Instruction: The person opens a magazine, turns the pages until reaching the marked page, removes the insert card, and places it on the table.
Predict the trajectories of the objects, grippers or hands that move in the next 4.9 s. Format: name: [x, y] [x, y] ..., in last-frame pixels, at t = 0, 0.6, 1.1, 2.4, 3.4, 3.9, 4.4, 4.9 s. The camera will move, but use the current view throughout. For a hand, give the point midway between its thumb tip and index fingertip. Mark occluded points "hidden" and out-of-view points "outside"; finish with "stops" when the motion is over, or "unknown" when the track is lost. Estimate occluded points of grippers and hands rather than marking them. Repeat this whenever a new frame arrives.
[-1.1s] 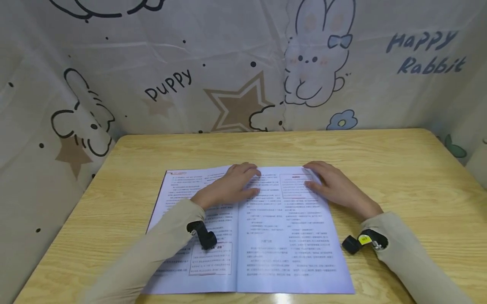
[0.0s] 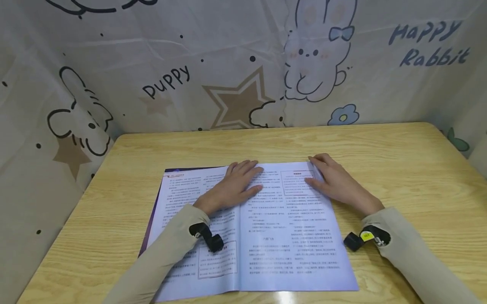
right hand: [306, 167] [305, 168] [305, 169] [308, 164] [310, 156] [316, 150] [308, 159] [304, 168]

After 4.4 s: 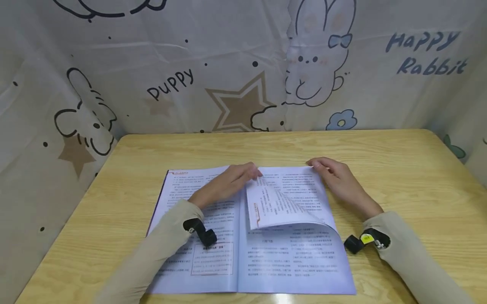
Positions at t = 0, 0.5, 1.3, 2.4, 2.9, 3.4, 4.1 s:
left hand: [259, 172] [258, 185] [248, 187] [259, 188] stops
right hand: [308, 162] [304, 171] stops

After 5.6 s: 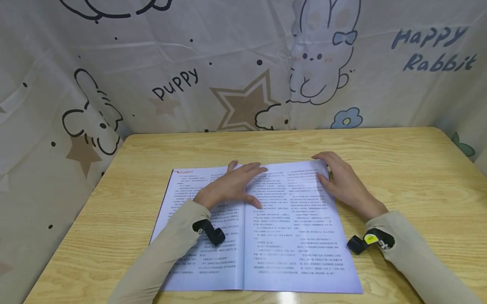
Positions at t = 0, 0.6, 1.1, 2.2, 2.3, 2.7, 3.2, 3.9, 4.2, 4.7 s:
left hand: [264, 186] [265, 174] [264, 171] [268, 181] [268, 181] [265, 187] [256, 193] [255, 195] [265, 188] [263, 187]
right hand: [313, 166] [312, 159] [318, 155] [307, 171] stops

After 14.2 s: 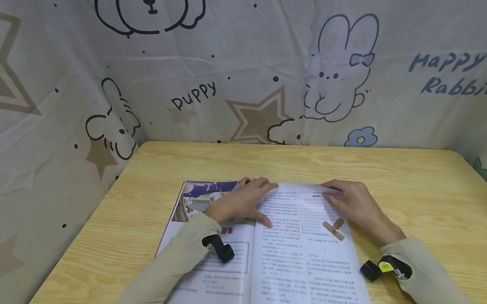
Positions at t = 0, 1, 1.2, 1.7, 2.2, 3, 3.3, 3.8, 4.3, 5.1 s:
left hand: [275, 202] [274, 193] [273, 192] [275, 189] [273, 194] [261, 204] [255, 208] [255, 218] [276, 202] [278, 199]
right hand: [320, 190] [321, 183] [321, 183] [333, 172] [321, 187] [317, 195] stops

